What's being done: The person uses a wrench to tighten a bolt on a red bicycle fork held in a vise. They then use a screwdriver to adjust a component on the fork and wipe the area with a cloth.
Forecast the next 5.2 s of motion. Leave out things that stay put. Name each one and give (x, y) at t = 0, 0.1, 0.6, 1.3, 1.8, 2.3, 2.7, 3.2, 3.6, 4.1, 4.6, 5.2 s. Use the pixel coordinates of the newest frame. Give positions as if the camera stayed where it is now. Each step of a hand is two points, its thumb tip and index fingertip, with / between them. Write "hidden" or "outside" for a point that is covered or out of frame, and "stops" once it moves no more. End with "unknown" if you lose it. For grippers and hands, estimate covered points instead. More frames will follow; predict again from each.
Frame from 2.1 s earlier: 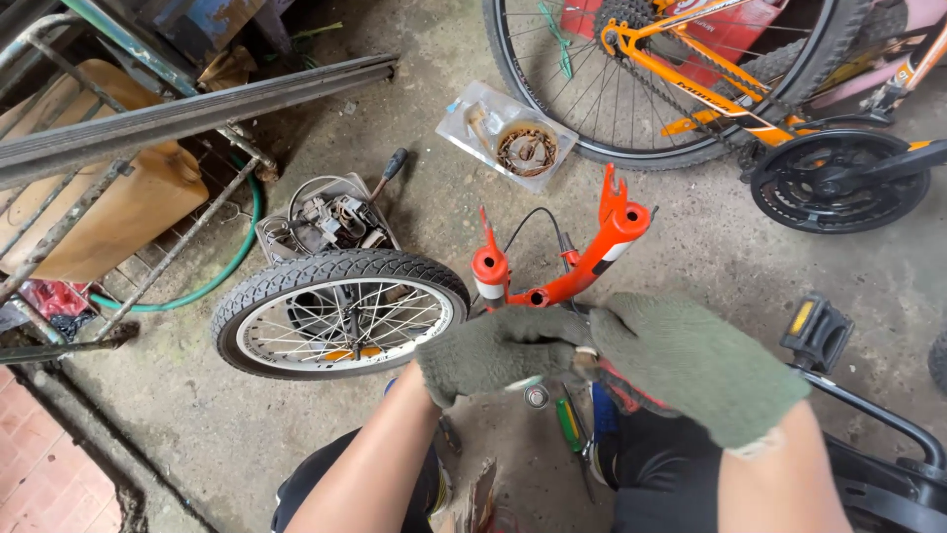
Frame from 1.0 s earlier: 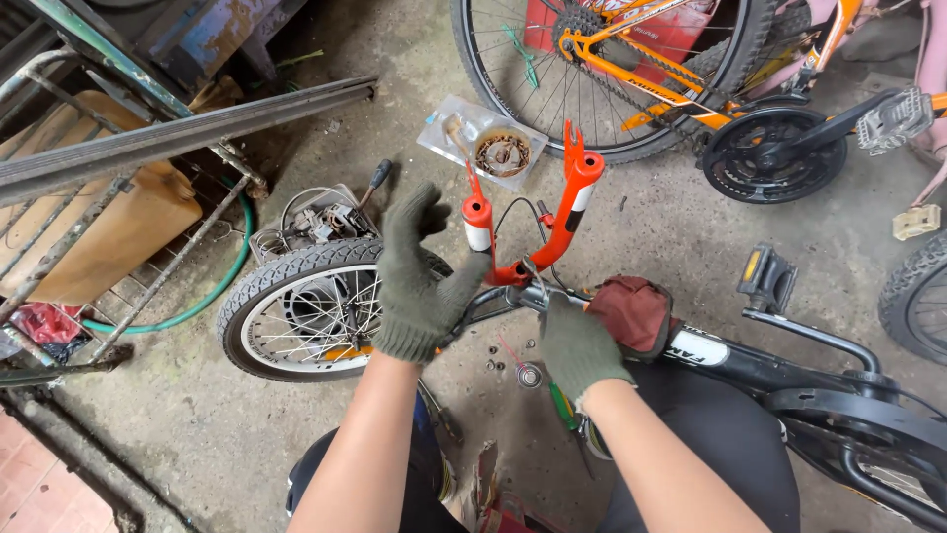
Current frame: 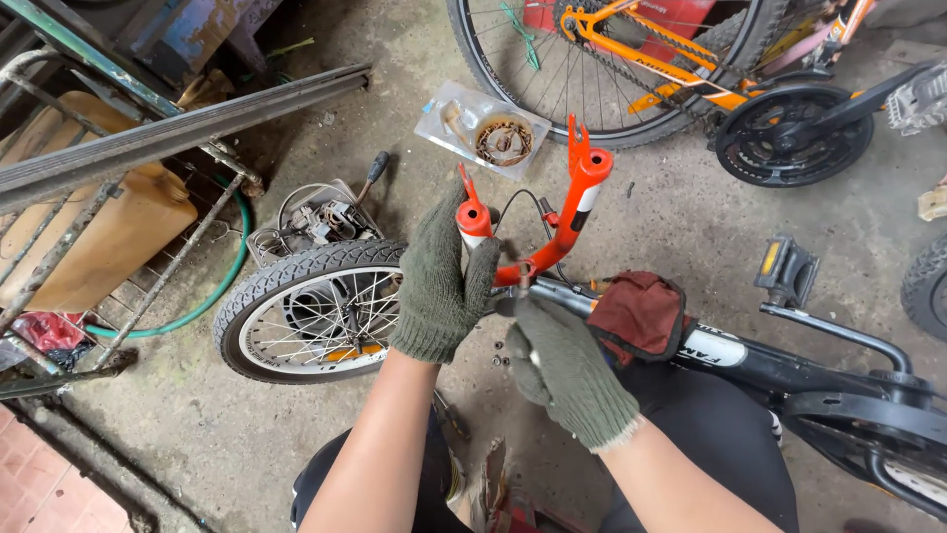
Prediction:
white and green toothbrush: (527, 308) (510, 299) (510, 297) (509, 292) (507, 277) (511, 286) (509, 285) (500, 287) (540, 279) (534, 278) (536, 277) (550, 249)
red bicycle fork: (547, 256) (549, 253) (553, 255) (549, 255) (549, 253) (550, 252) (546, 250) (544, 251) (545, 256) (545, 253) (547, 238) (542, 226)
left hand: (491, 244)/(465, 185) (490, 246)/(461, 181) (493, 248)/(483, 198) (492, 244)/(491, 213) (491, 241)/(490, 217) (468, 239)/(483, 200) (496, 239)/(492, 209) (502, 237)/(494, 218) (510, 244)/(499, 226) (507, 241)/(503, 230) (505, 242)/(497, 245) (505, 245)/(495, 247)
right hand: (522, 307)/(507, 311) (511, 318)/(498, 330) (523, 327)/(493, 325) (493, 332)/(484, 340) (497, 307)/(496, 322) (502, 319)/(502, 322) (503, 315)/(511, 298) (497, 314)/(496, 312) (515, 301)/(516, 279) (528, 292)/(529, 247) (528, 292)/(519, 276) (530, 244)/(535, 227)

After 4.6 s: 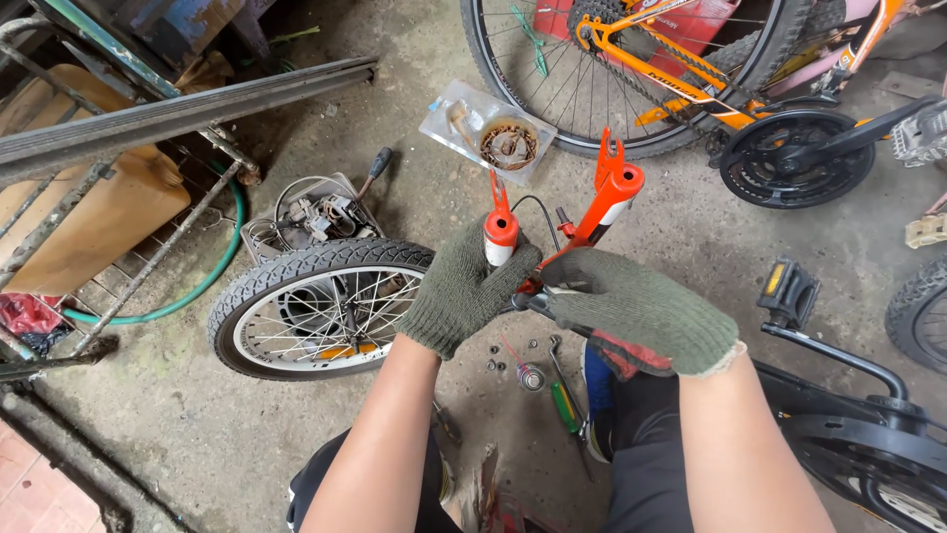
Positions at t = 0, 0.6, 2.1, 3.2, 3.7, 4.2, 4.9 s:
white and green toothbrush: (559, 290) (572, 260) hidden hidden hidden hidden hidden
right hand: (553, 306)/(541, 287) (553, 255)/(557, 237) (529, 280)/(517, 282) (530, 295)/(527, 266) (534, 289)/(525, 262) (525, 270)/(517, 275) (531, 260)/(533, 283)

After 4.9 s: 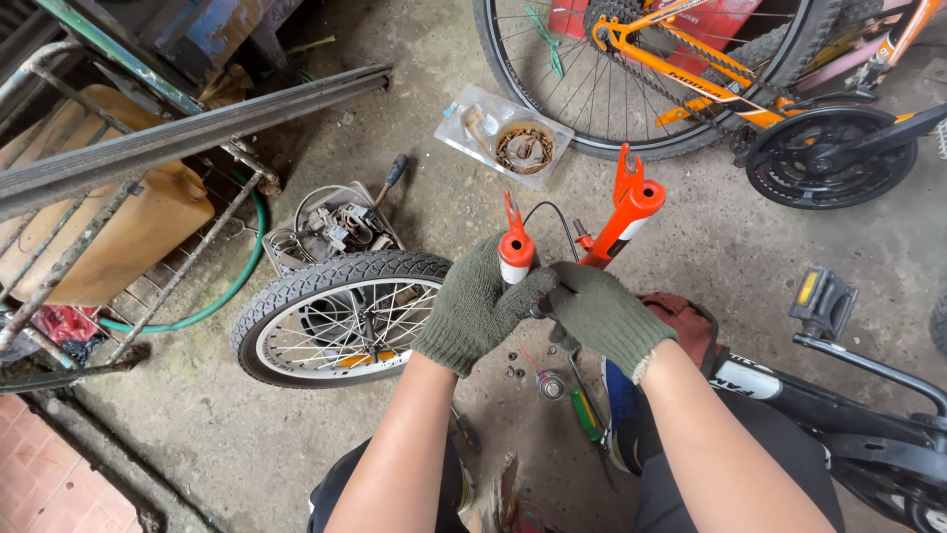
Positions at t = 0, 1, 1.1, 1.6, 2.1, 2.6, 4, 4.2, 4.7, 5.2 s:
right hand: (545, 271)/(549, 293) (566, 305)/(549, 282) (550, 278)/(546, 275) (542, 301)/(529, 301) (562, 290)/(554, 295) (544, 286)/(541, 302) (543, 287)/(530, 297) (549, 282)/(540, 291) stops

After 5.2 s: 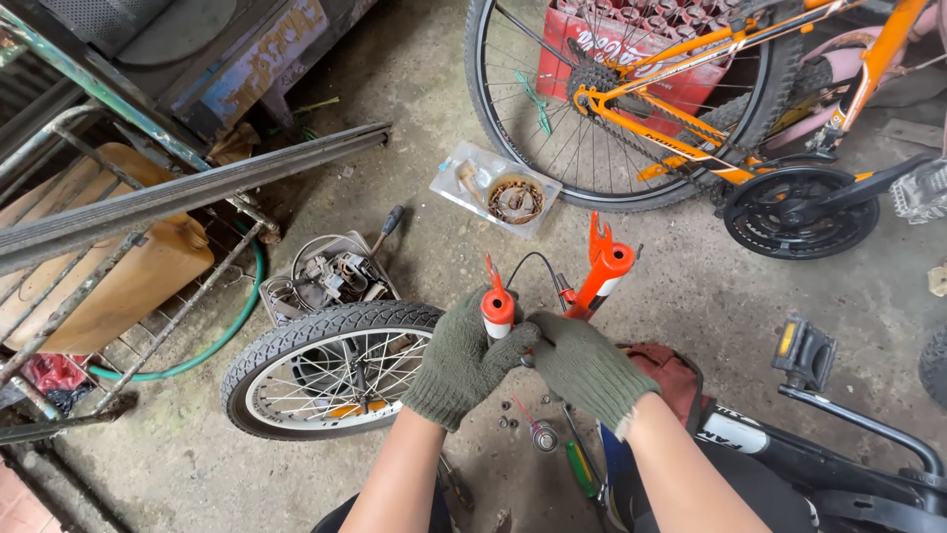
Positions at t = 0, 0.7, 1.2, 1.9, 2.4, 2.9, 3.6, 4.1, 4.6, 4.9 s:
white and green toothbrush: hidden (589, 358) (609, 372) (637, 389) (643, 351) (613, 329) (623, 313) (649, 299) (639, 291) (649, 302)
red bicycle fork: (574, 311) (567, 326) (568, 331) (573, 331) (594, 345) (580, 328) (579, 307) (577, 314) stops
left hand: (532, 328)/(518, 317) (532, 322)/(518, 322) (532, 322)/(522, 318) (537, 313)/(517, 291) (589, 364)/(575, 343) (580, 331)/(557, 282) (577, 306)/(568, 273) (598, 320)/(583, 281) (606, 313)/(582, 279) (607, 312)/(575, 278)
right hand: (534, 340)/(530, 348) (583, 366)/(576, 349) (621, 396)/(615, 403) (630, 397)/(624, 374) (656, 371)/(648, 325) (612, 385)/(606, 361) (644, 339)/(607, 357) (657, 383)/(654, 336) (658, 379)/(656, 335) (667, 390)/(664, 346)

